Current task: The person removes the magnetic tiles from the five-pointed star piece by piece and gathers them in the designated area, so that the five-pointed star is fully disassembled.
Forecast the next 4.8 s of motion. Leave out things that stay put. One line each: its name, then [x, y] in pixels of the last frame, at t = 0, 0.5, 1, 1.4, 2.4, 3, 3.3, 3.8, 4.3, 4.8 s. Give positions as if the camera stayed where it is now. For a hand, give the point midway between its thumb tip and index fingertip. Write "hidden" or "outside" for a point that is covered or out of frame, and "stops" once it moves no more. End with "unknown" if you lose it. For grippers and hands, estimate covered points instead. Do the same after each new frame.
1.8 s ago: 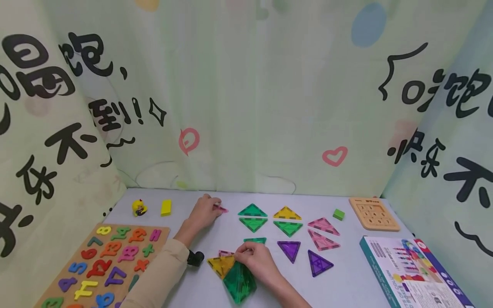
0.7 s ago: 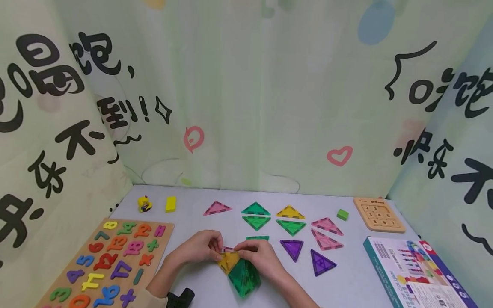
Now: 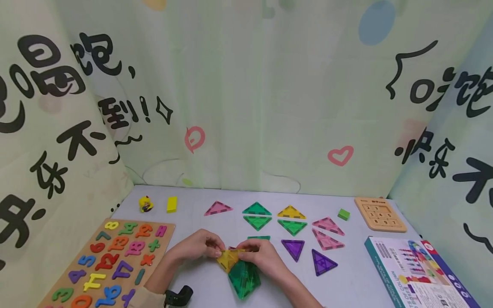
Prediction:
yellow triangular magnetic tile: [228, 259] [225, 239] [224, 226] [223, 223] stops
pink triangular magnetic tile: [232, 250] [232, 259] [231, 260] [231, 260] [228, 265] [230, 253] [229, 247] [229, 244] stops
left hand: [230, 250] [224, 235] [224, 221] [224, 219] [238, 254] [235, 245] [233, 240] [233, 239] [232, 241] [247, 261]

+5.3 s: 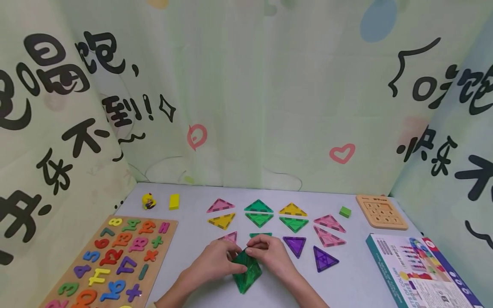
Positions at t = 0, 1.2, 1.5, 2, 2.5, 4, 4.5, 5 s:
dark green triangular magnetic tile: [243, 271] [240, 256] [238, 254] [202, 239] [194, 228] stops
light green triangular magnetic tile: [252, 272] [239, 274] [240, 274] [233, 267] [232, 266] [229, 262] [203, 241] [200, 244]
left hand: [252, 260] [246, 257] [244, 254] [214, 229] [200, 226] [231, 252] [205, 235] [203, 242]

